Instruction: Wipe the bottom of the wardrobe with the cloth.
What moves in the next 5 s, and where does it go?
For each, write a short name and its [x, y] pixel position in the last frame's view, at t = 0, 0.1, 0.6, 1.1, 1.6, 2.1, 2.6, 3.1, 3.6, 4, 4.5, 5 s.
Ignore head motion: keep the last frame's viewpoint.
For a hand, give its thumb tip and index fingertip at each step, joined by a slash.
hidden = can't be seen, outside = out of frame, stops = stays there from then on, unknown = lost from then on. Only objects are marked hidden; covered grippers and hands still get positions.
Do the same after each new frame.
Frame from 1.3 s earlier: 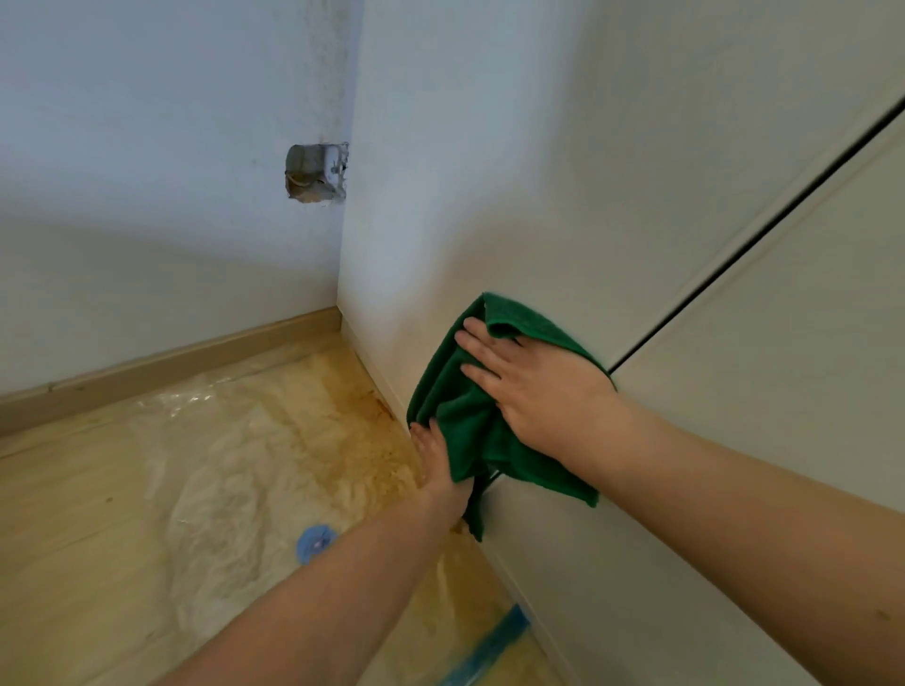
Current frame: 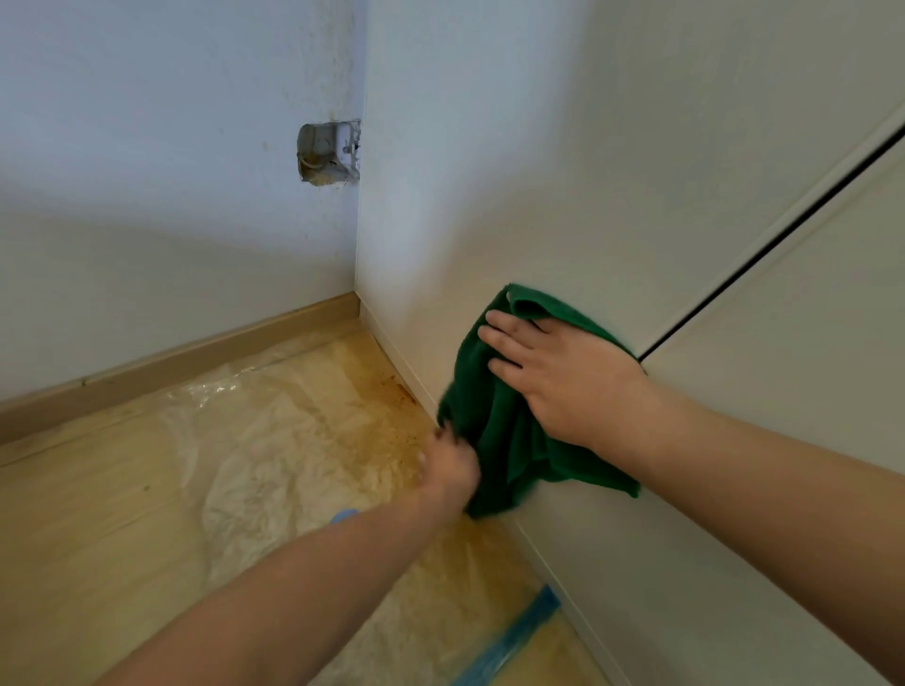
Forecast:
green cloth: [502, 407] [492, 394] [496, 397] [497, 393] [505, 410] [485, 325] [505, 410] [542, 403] [540, 324] [538, 357] [539, 302] [557, 273]
left hand: [456, 436]/[448, 424] [419, 383]/[413, 373] [465, 454]/[463, 453] [443, 429]/[445, 421] [477, 488]/[482, 493] [435, 366]/[437, 336] [488, 481]/[490, 458] [516, 486]/[506, 464] [449, 344]/[449, 327] [446, 310]/[457, 309] [458, 247]/[459, 236] [478, 315]/[495, 293]
right hand: [513, 385]/[482, 342] [501, 376]/[470, 331] [494, 366]/[465, 326] [501, 373]/[471, 326] [503, 374]/[482, 335] [491, 303]/[471, 254] [503, 375]/[479, 332] [544, 371]/[509, 325] [578, 320]/[548, 250] [583, 374]/[551, 291] [581, 351]/[579, 242] [578, 241]/[588, 112]

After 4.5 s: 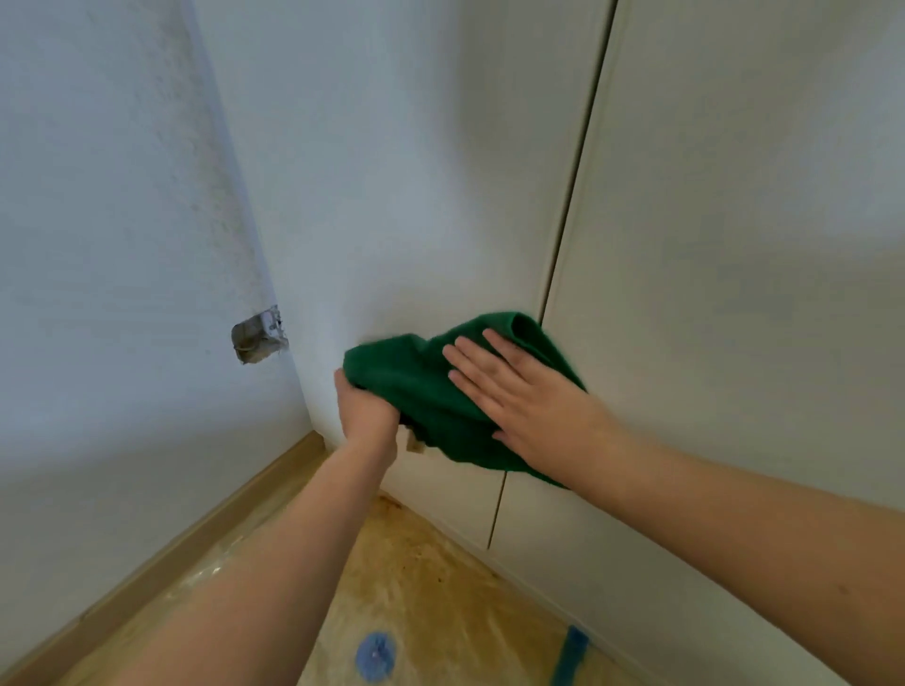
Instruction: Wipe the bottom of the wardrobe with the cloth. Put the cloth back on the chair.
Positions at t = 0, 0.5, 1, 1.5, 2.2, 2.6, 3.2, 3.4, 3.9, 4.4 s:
green cloth: [445, 396] [448, 373] [407, 449] [412, 497] hidden hidden hidden hidden hidden hidden
left hand: [378, 376]/[376, 367] [412, 418]/[418, 397] [343, 426]/[347, 407] [353, 458]/[371, 445] outside unknown
right hand: [480, 422]/[443, 357] [442, 357]/[413, 289] [449, 469]/[410, 434] [456, 518]/[454, 525] unknown

